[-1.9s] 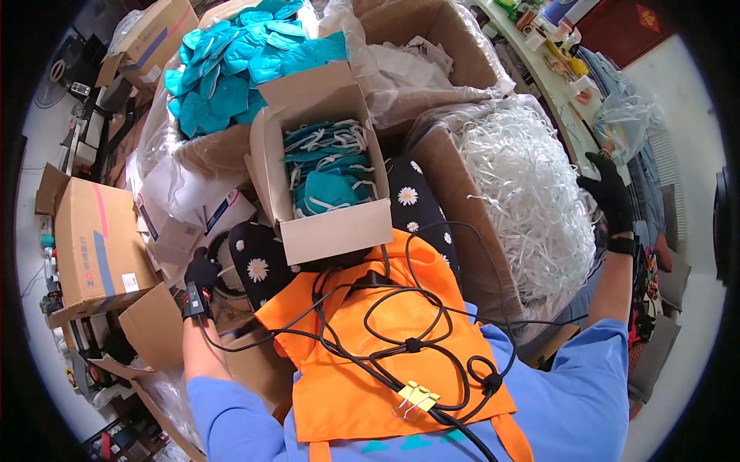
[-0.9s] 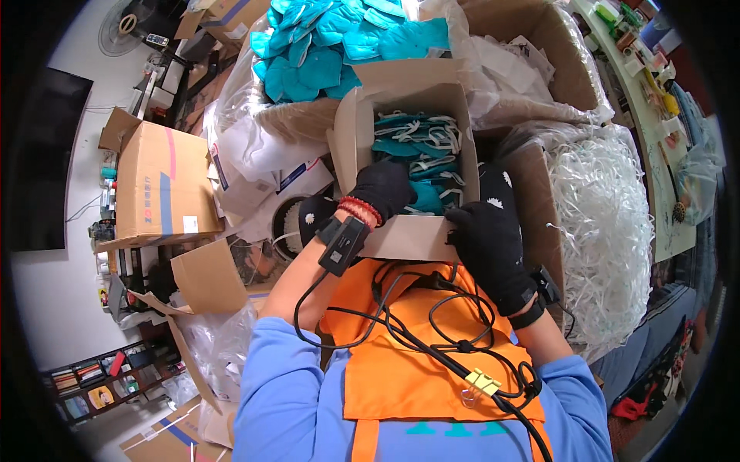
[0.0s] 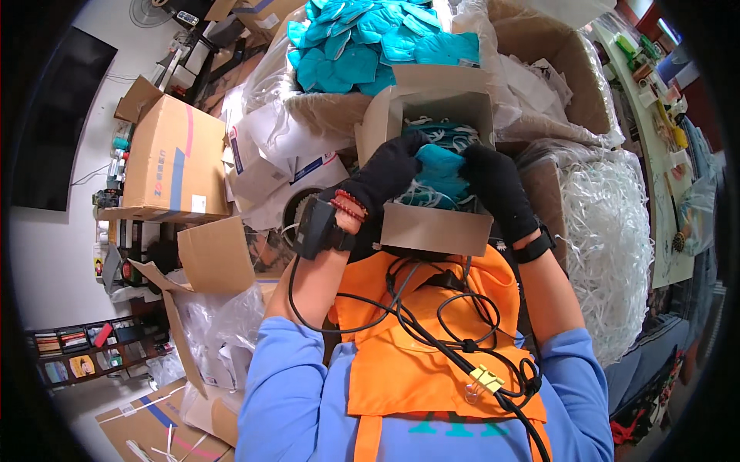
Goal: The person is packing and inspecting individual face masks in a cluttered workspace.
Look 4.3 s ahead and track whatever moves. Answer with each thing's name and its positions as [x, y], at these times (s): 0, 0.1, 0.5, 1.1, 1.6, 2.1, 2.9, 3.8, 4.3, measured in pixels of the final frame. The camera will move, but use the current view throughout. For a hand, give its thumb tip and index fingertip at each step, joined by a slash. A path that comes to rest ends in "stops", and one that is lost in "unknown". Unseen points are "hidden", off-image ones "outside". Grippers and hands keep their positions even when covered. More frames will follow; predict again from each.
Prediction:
stack of teal face masks: [441, 169] [457, 151] [483, 150] [517, 127] [500, 109] [444, 173] [473, 143] [446, 126] [451, 117]
bunch of white elastic ear loops: hidden hidden [447, 176] [468, 166] [456, 139] [458, 162] [459, 203] [440, 185] [461, 173]
left hand: [426, 161]/[427, 144] [430, 159]/[433, 145] [434, 177]/[431, 171] [427, 183]/[429, 173] [426, 154]/[417, 150] [437, 143]/[424, 143] [465, 180]/[453, 123] [427, 128]/[437, 126] [452, 155]/[453, 140]
right hand: [471, 168]/[469, 157] [482, 160]/[480, 147] [519, 156]/[520, 144] [549, 150]/[552, 143] [523, 130]/[530, 120] [469, 175]/[471, 149] [511, 143]/[508, 116] [487, 152]/[483, 128] [456, 170]/[449, 160]

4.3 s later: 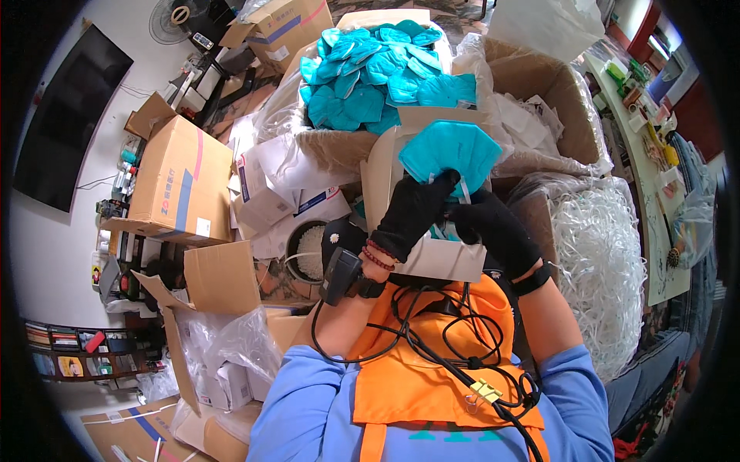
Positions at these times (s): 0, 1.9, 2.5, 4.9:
stack of teal face masks: [450, 155] [452, 210] [416, 178] [454, 182]
bunch of white elastic ear loops: [458, 206] [492, 215] [464, 228] [464, 242]
left hand: [450, 190]/[451, 175] [467, 253]/[480, 231] [433, 216]/[439, 197] [444, 207]/[446, 198]
right hand: [454, 202]/[448, 194] [511, 186]/[499, 174] [481, 199]/[476, 195] [459, 241]/[459, 243]

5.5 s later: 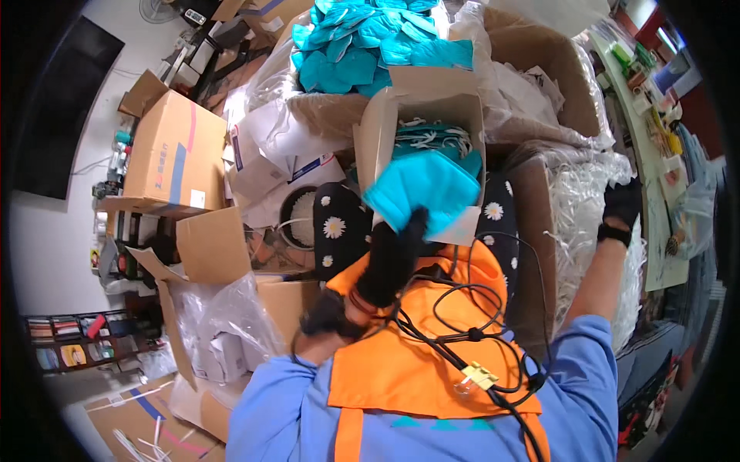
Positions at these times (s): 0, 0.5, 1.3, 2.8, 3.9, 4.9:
stack of teal face masks: [422, 192] [381, 45] [353, 82] stops
bunch of white elastic ear loops: [619, 178] [505, 167] [485, 175] [457, 157] [478, 194] [443, 224]
left hand: [412, 215]/[410, 194] [369, 46]/[383, 37] [475, 198]/[481, 196] [472, 198]/[479, 173] [469, 218]/[477, 203] [439, 228]/[445, 221]
right hand: [601, 165]/[601, 151] [499, 179]/[492, 175] [516, 129]/[496, 123] [522, 157]/[515, 140] [546, 148]/[539, 140] [458, 224]/[452, 219]

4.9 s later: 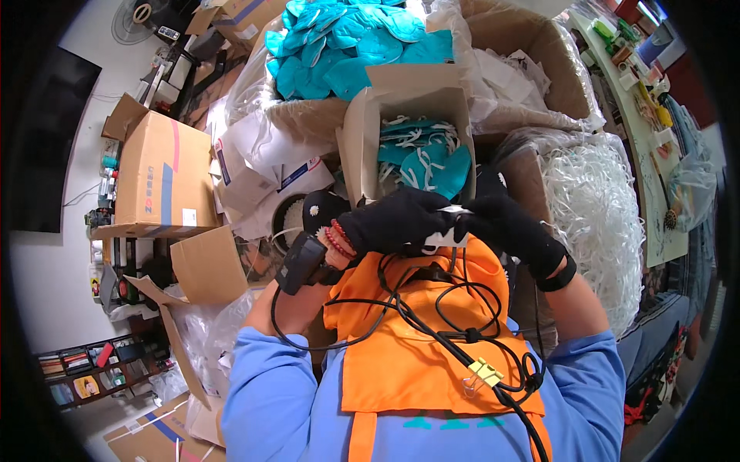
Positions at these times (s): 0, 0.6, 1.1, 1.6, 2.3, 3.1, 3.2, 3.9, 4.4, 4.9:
bunch of white elastic ear loops: [449, 224] [445, 201] [496, 211] [505, 220] [488, 341] hidden hidden hidden hidden hidden
stack of teal face masks: [436, 170] [436, 170] [436, 170] [436, 170] [436, 170] [436, 170] [436, 170] [436, 170] [431, 154] [381, 107]
bunch of white elastic ear loops: hidden hidden hidden hidden hidden hidden hidden [426, 169] [429, 160] [412, 162]
left hand: [445, 229]/[450, 221] [443, 198]/[442, 195] [471, 256]/[475, 253] [486, 267]/[503, 245] [428, 353]/[426, 343] [282, 217]/[281, 215] [281, 217]/[281, 216] [406, 147]/[407, 141] [411, 145]/[409, 140] [412, 151]/[403, 139]
right hand: [464, 224]/[458, 219] [450, 228]/[441, 225] [497, 211]/[488, 220] [501, 225]/[495, 218] [565, 293]/[551, 268] [665, 199]/[664, 186] [663, 203]/[664, 192] [490, 158]/[479, 150] [466, 167]/[459, 163] [478, 162]/[473, 151]

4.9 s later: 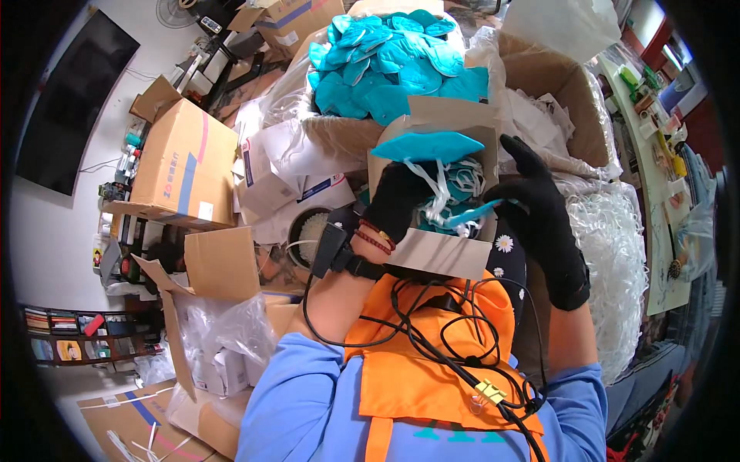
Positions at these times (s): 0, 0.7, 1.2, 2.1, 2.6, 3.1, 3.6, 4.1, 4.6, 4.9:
stack of teal face masks: [430, 148] [473, 182] [460, 147] [445, 156] [457, 228] [520, 224] [461, 180] [451, 190] [477, 260] [393, 31]
bunch of white elastic ear loops: [436, 194] [460, 223] [462, 206] [458, 204] [526, 209] [500, 230] [467, 254] [477, 252] [615, 180] [537, 231]
left hand: [435, 182]/[428, 169] [461, 186]/[466, 187] [454, 170]/[453, 167] [435, 182]/[438, 165] [462, 261]/[460, 240] [477, 205]/[504, 217] [454, 215]/[463, 190] [448, 212]/[447, 195] [459, 275]/[467, 261] [407, 54]/[419, 63]
right hand: [499, 201]/[497, 190] [492, 161]/[508, 163] [499, 184]/[497, 155] [467, 208]/[458, 223] [555, 194]/[547, 186] [486, 213]/[481, 207] [494, 189]/[484, 188] [482, 228]/[479, 221] [603, 174]/[609, 161] [549, 214]/[541, 199]

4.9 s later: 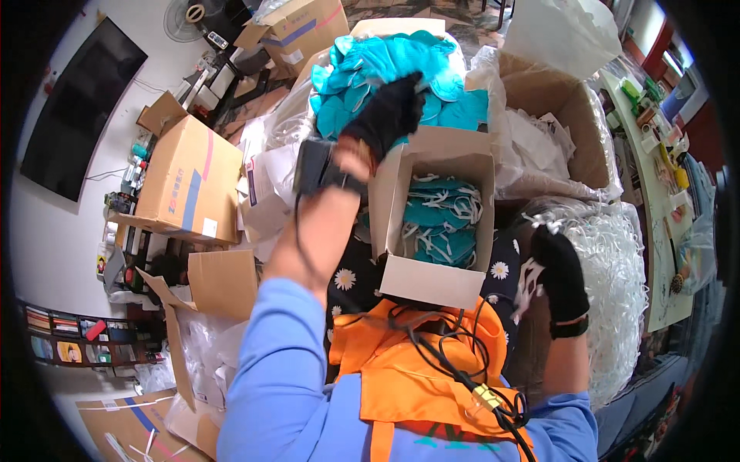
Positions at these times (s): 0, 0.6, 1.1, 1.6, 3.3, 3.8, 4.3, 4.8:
stack of teal face masks: [399, 64] [408, 88] stops
bunch of white elastic ear loops: [533, 260] [509, 237] [512, 239] [515, 242] hidden [475, 284] [476, 279] [481, 274]
left hand: [413, 85]/[424, 94] [500, 261]/[511, 249] [502, 252]/[506, 257] [498, 278]/[506, 261] [484, 283]/[487, 273] [462, 316]/[480, 293] [472, 296]/[477, 299] [455, 303]/[465, 292]
right hand: [545, 244]/[538, 228] [543, 198]/[531, 181] [550, 198]/[537, 183] [537, 207]/[530, 187] [471, 276]/[470, 231] [479, 278]/[483, 274] [485, 277]/[484, 278] [493, 281]/[488, 271]

